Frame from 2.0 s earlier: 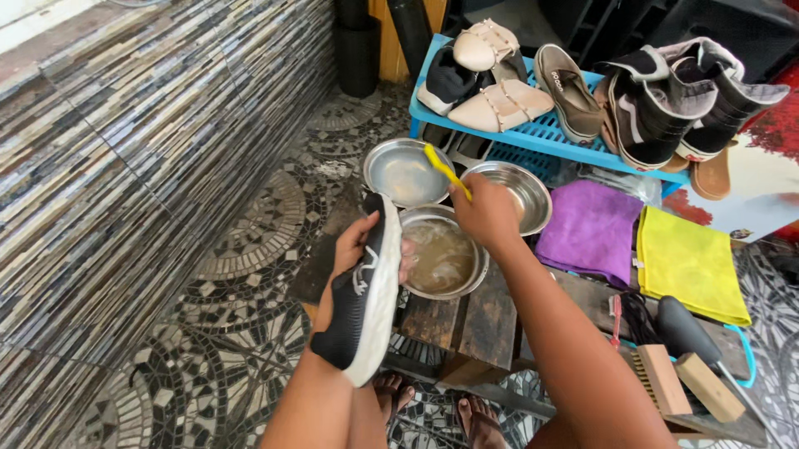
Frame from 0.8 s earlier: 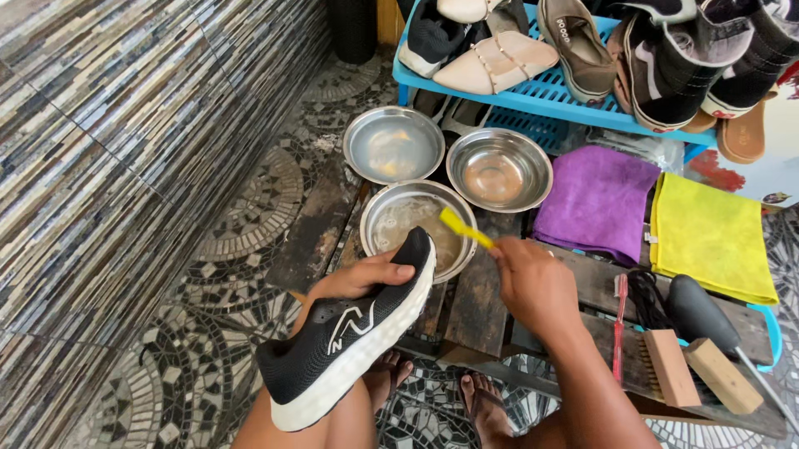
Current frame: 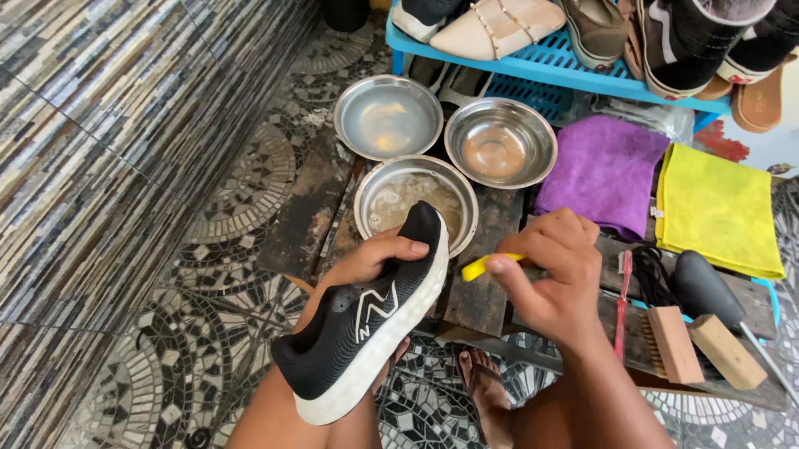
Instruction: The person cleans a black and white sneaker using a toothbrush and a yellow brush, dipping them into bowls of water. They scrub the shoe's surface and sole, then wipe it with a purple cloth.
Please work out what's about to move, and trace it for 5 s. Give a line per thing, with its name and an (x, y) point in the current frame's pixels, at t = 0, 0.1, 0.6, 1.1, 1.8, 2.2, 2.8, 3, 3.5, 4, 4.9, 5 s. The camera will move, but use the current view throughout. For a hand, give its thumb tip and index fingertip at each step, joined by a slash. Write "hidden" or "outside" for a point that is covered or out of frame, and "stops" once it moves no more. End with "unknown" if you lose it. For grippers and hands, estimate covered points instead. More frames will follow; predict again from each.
black and white sneaker: (366, 319) (370, 323) (385, 329) (382, 332) (384, 332) (381, 344) (379, 354) (381, 355) (381, 359) (386, 370) (389, 376) (384, 370)
yellow brush: (481, 266) (471, 280) (488, 280) (473, 303) (491, 281) (493, 297) (502, 306) (513, 279) (513, 295) (518, 307) stops
left hand: (409, 256)/(433, 245) (419, 262)/(440, 241) (435, 276)/(452, 254) (435, 277)/(449, 258) (439, 272)/(451, 257) (455, 298)/(474, 280) (451, 308)/(474, 293) (459, 307)/(480, 298) (456, 320)/(477, 310) (464, 342)/(484, 330) (469, 352)/(485, 346) (462, 342)/(480, 334)
right hand: (487, 258)/(493, 259) (470, 263)/(489, 269) (497, 241)/(530, 275) (487, 256)/(520, 300) (509, 236)/(542, 278) (499, 247)/(539, 282) (498, 252)/(542, 278) (510, 227)/(551, 254) (506, 242)/(541, 262) (497, 249)/(538, 273) (503, 246)/(541, 268) (509, 246)/(545, 266)

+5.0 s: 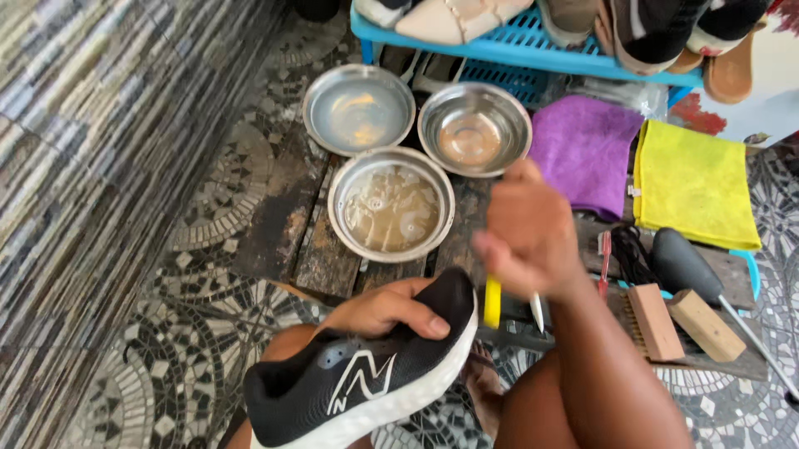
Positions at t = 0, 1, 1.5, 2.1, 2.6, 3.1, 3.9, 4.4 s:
black and white sneaker: (363, 372) (358, 361) (360, 360) (366, 356) (369, 357) (369, 353) stops
yellow brush: (493, 299) (484, 290) (469, 330) (485, 282) (481, 313) (467, 336) (476, 315) (476, 306)
left hand: (440, 337)/(460, 327) (425, 310)/(446, 300) (429, 312)/(454, 301) (437, 311)/(459, 298) (442, 312)/(460, 296) (436, 304)/(455, 290) (442, 301)/(430, 288) (434, 292)/(435, 283)
right hand: (479, 239)/(518, 255) (494, 234)/(522, 261) (474, 271)/(511, 295) (486, 227)/(526, 255) (474, 258)/(518, 283) (460, 271)/(512, 303) (486, 250)/(521, 285) (491, 245)/(520, 286)

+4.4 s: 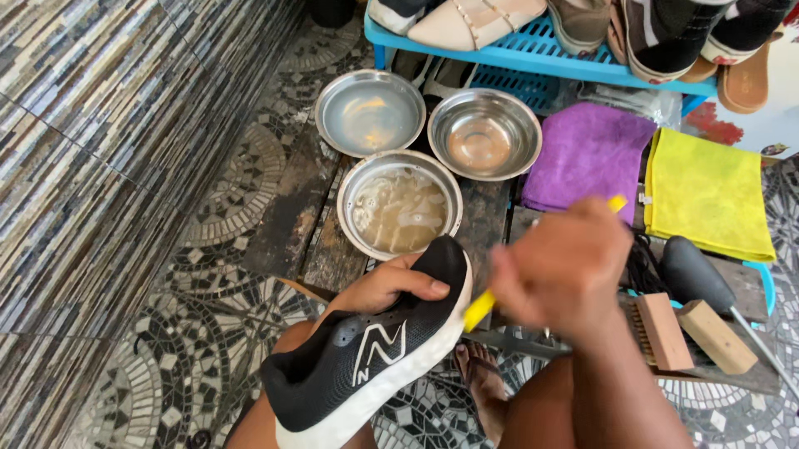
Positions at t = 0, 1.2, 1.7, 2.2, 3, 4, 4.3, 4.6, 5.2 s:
yellow brush: (481, 307) (477, 311) (451, 353) (454, 331) (476, 300) (443, 336) (455, 322) stops
left hand: (440, 293)/(441, 285) (437, 289)/(444, 289) (429, 295)/(447, 284) (431, 291)/(448, 277) (447, 280)/(442, 278) (433, 276)/(442, 270) (433, 271)/(442, 267) (431, 276)/(447, 270) (427, 288)/(446, 275)
right hand: (497, 247)/(526, 289) (495, 250)/(526, 288) (466, 307)/(505, 330) (465, 276)/(505, 311) (496, 241)/(528, 287) (473, 281)/(491, 321) (481, 268)/(505, 313) (469, 277)/(501, 310) (477, 272)/(505, 305)

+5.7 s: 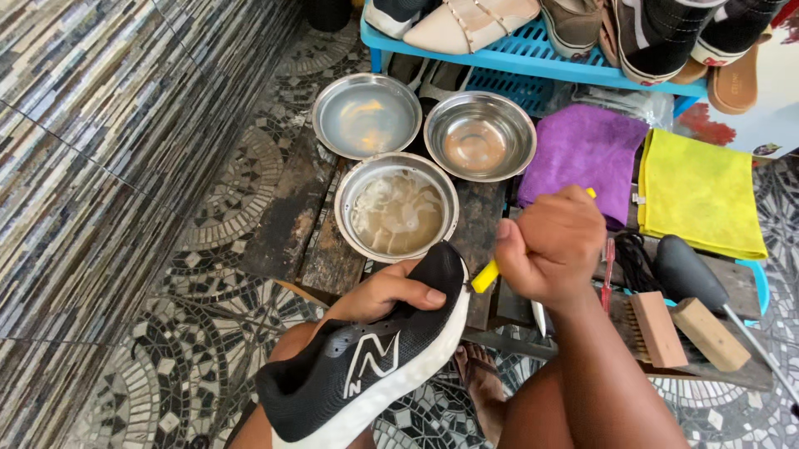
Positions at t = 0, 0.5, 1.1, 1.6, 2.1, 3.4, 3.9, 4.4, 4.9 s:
black and white sneaker: (367, 353) (366, 352) (368, 358) (371, 360) (374, 366) (380, 372) (378, 371) (381, 360) (379, 357)
yellow brush: (487, 274) (480, 302) (487, 281) (493, 285) (495, 280) (503, 288) (504, 311) (491, 333) (481, 332)
left hand: (436, 306)/(456, 290) (434, 303)/(455, 292) (437, 312)/(457, 302) (439, 321)/(459, 311) (445, 330)/(462, 320) (451, 337)/(469, 332) (448, 328)/(467, 319) (451, 315)/(462, 311) (449, 308)/(461, 301)
right hand: (500, 223)/(536, 265) (486, 247)/(521, 282) (491, 231)/(525, 261) (479, 227)/(519, 262) (472, 224)/(509, 253) (479, 234)/(520, 255) (485, 253)/(528, 273) (481, 273)/(526, 296) (474, 271)/(518, 297)

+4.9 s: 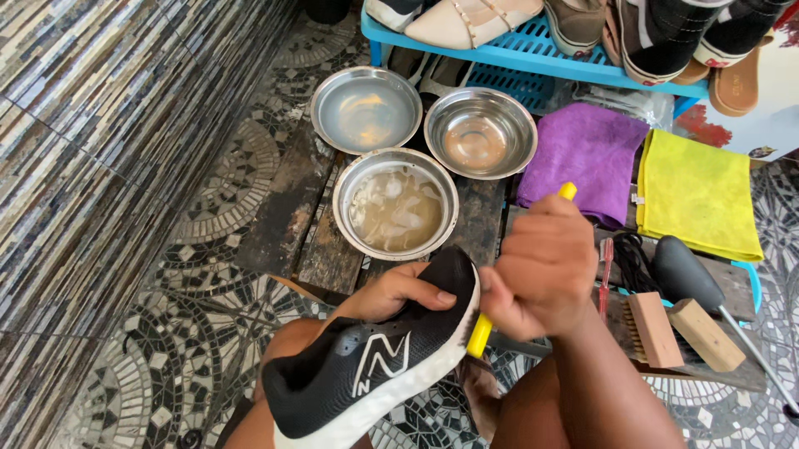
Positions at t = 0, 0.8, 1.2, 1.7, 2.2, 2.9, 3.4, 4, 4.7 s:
black and white sneaker: (376, 354) (375, 349) (372, 346) (371, 343) (371, 346) (370, 341) (361, 325) (378, 336) (380, 338)
yellow brush: (482, 332) (497, 284) (490, 273) (481, 275) (463, 337) (478, 295) (473, 305) (477, 264) (480, 253)
left hand: (446, 306)/(458, 299) (447, 303)/(461, 291) (440, 299)/(457, 284) (435, 293)/(448, 283) (438, 289)/(449, 285) (437, 283)/(451, 279) (404, 275)/(407, 245) (384, 300)/(429, 267) (410, 297)/(431, 259)
right hand: (476, 270)/(519, 297) (502, 229)/(546, 262) (507, 219)/(546, 263) (504, 225)/(534, 269) (484, 273)/(525, 318) (508, 245)/(529, 286) (502, 248)/(516, 299) (513, 222)/(529, 263) (499, 212)/(518, 251)

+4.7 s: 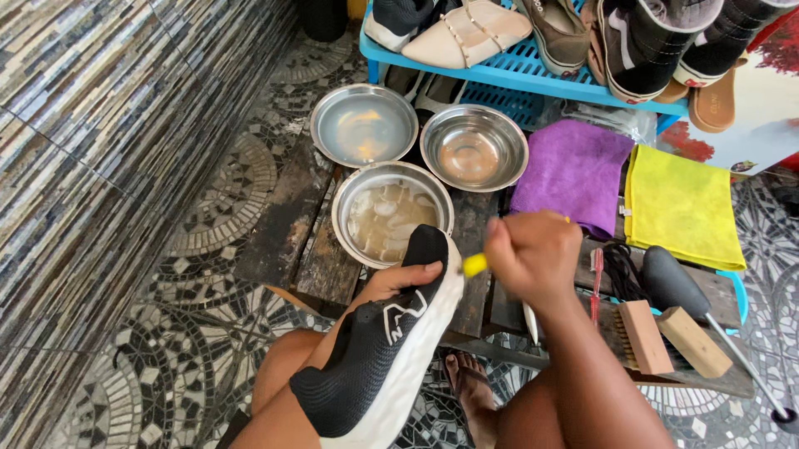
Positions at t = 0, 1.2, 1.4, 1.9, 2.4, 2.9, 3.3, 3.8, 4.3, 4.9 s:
black and white sneaker: (382, 345) (393, 339) (396, 340) (387, 340) (391, 337) (383, 332) (377, 332) (394, 336) (388, 330) (392, 354)
yellow brush: (477, 263) (455, 317) (469, 275) (468, 285) (463, 277) (451, 296) (441, 317) (468, 256) (452, 304) (470, 221)
left hand: (411, 305)/(431, 268) (444, 304)/(447, 272) (453, 281)/(446, 263) (436, 289)/(440, 269) (435, 280)/(436, 265) (424, 265)/(430, 233) (404, 295)/(406, 256) (434, 283)/(439, 263) (424, 268)/(429, 258) (441, 326)/(447, 293)
right hand: (495, 223)/(514, 261) (476, 263)/(505, 309) (493, 235)/(522, 279) (488, 242)/(518, 285) (490, 239)/(517, 283) (477, 250)/(496, 298) (462, 269)/(489, 308) (493, 219)/(517, 262) (474, 256)/(502, 302) (497, 201)/(508, 241)

